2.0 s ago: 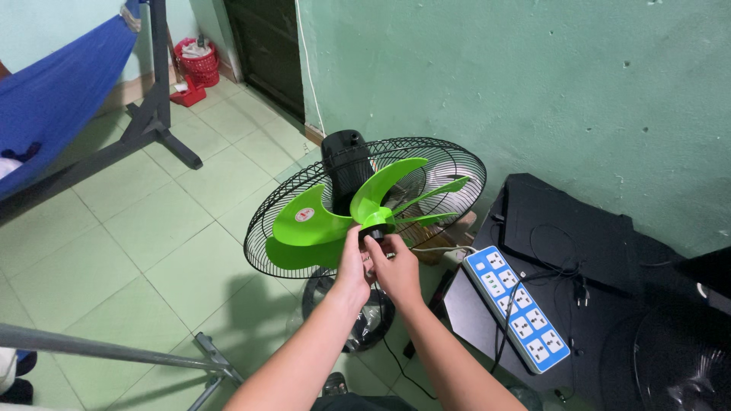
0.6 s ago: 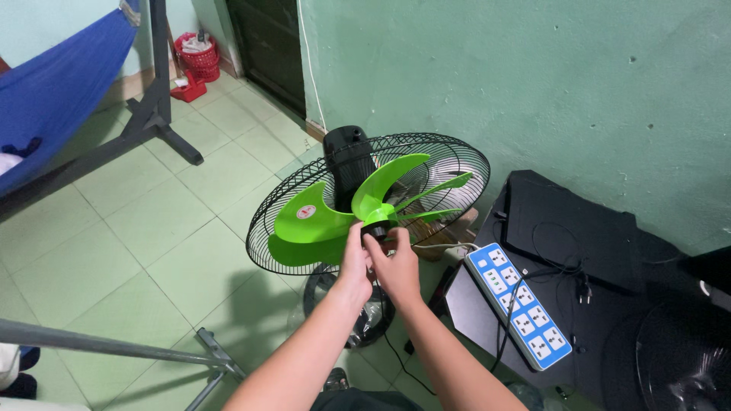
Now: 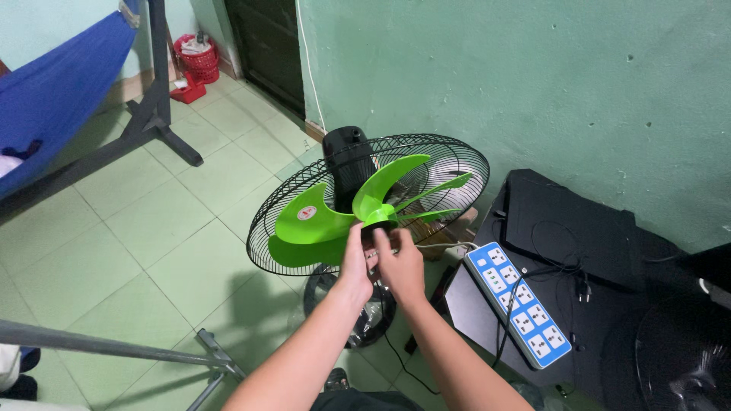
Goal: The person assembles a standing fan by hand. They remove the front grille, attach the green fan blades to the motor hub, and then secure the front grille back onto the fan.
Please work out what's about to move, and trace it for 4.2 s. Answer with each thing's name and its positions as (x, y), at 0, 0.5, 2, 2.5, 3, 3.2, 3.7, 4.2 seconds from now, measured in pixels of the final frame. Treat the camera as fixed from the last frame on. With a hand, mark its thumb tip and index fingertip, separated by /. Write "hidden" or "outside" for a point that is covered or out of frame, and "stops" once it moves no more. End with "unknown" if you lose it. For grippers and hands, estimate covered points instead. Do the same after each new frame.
black round blade cap nut: (378, 232) (378, 230) (379, 231) (375, 234) (375, 252) (389, 252) (511, 282) (697, 395)
left hand: (360, 222)/(378, 233) (360, 222)/(380, 233) (359, 225)/(372, 238) (360, 235)/(373, 249) (361, 238)/(378, 244) (377, 246)/(386, 247) (495, 272)/(494, 268) (682, 382)/(673, 381)
right hand: (377, 233)/(389, 235) (367, 241)/(389, 236) (379, 231)/(384, 239) (387, 230)/(372, 252) (387, 251)/(378, 260) (390, 262)/(384, 259) (512, 284)/(496, 272) (707, 394)/(699, 398)

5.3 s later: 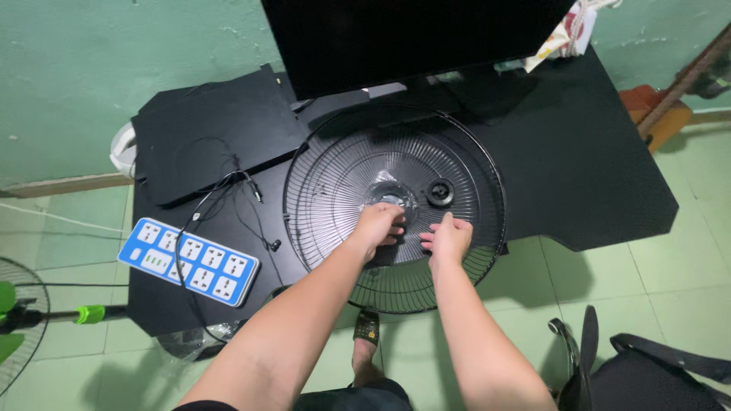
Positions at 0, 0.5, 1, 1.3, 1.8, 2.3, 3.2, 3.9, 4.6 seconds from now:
green fan blade: (7, 320) (7, 320) (7, 320) (7, 320) outside outside outside outside (7, 288)
left hand: (399, 208)/(404, 212) (236, 172)/(246, 167) outside outside outside outside outside outside outside
right hand: (449, 212)/(447, 220) (344, 158)/(344, 149) outside outside outside/(3, 250) outside outside/(17, 279) outside/(22, 281) outside/(24, 286)

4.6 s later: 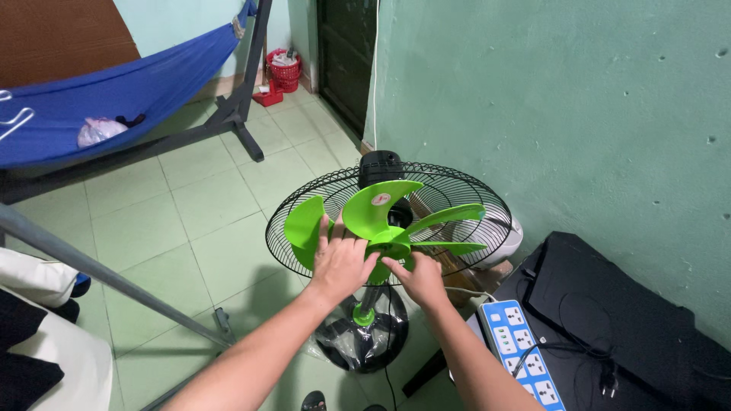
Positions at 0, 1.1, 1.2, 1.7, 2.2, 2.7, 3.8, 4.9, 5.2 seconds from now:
left hand: (377, 255)/(369, 226) (381, 256)/(368, 233) (381, 256)/(368, 232) (381, 257)/(368, 234) (378, 256)/(367, 234) (375, 258)/(367, 236) (367, 261)/(364, 242) stops

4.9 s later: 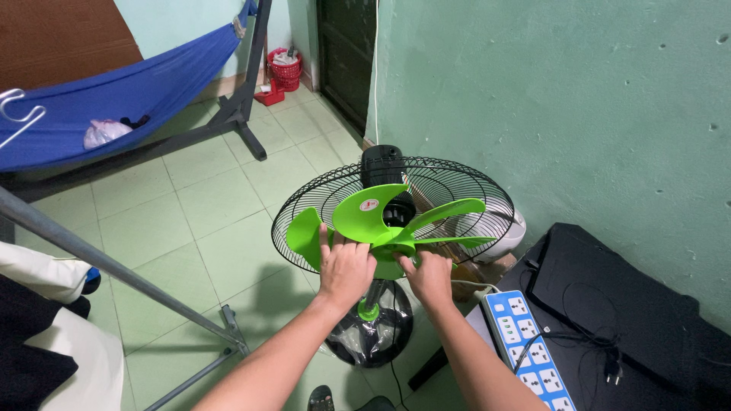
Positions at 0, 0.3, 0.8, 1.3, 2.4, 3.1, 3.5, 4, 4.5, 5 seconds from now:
green fan blade: (392, 247) (392, 247) (391, 247) (392, 250) (392, 255) (391, 261) (397, 261) (414, 268) (469, 291) (561, 350)
left hand: (370, 256)/(367, 241) (371, 257)/(367, 240) (370, 257)/(367, 241) (371, 263)/(368, 244) (371, 267)/(371, 245) (369, 270)/(370, 254) (376, 272)/(373, 252) (399, 275)/(388, 258) (455, 287)/(445, 268) (548, 334)/(541, 315)
right hand: (396, 256)/(411, 259) (396, 256)/(413, 259) (397, 257)/(415, 264) (398, 262)/(414, 265) (401, 265)/(417, 269) (403, 271)/(413, 264) (405, 275)/(419, 274) (420, 283)/(439, 286) (471, 307)/(486, 309) (563, 372)/(581, 388)

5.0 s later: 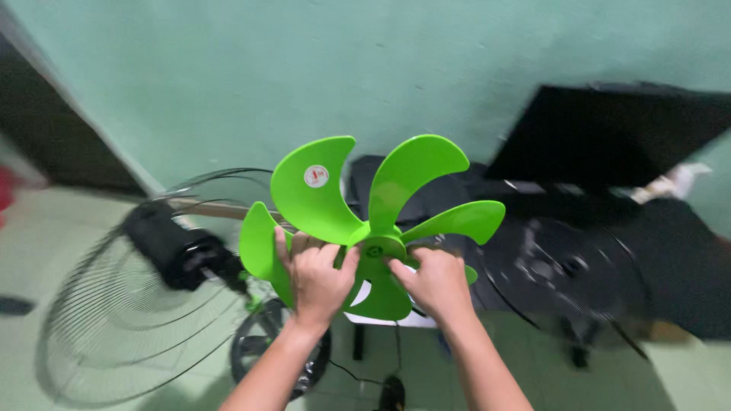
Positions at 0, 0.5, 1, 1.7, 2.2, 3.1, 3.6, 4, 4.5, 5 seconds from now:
green fan blade: (376, 250) (482, 276) (554, 281) (517, 287) (517, 296) (544, 268) stops
left hand: (359, 247)/(349, 238) (489, 259)/(479, 245) (575, 269)/(561, 253) (519, 286)/(510, 266) (505, 292)/(495, 271) (396, 257)/(397, 261) (208, 281)/(209, 282) (116, 245)/(79, 230) (141, 235)/(135, 217) (129, 244)/(119, 221)
right hand: (388, 262)/(408, 261) (522, 287)/(535, 290) (607, 283)/(615, 292) (550, 286)/(557, 297) (550, 291)/(555, 296) (473, 243)/(471, 237) (282, 280)/(284, 269) (207, 278)/(225, 252) (211, 269)/(241, 248) (217, 271)/(235, 265)

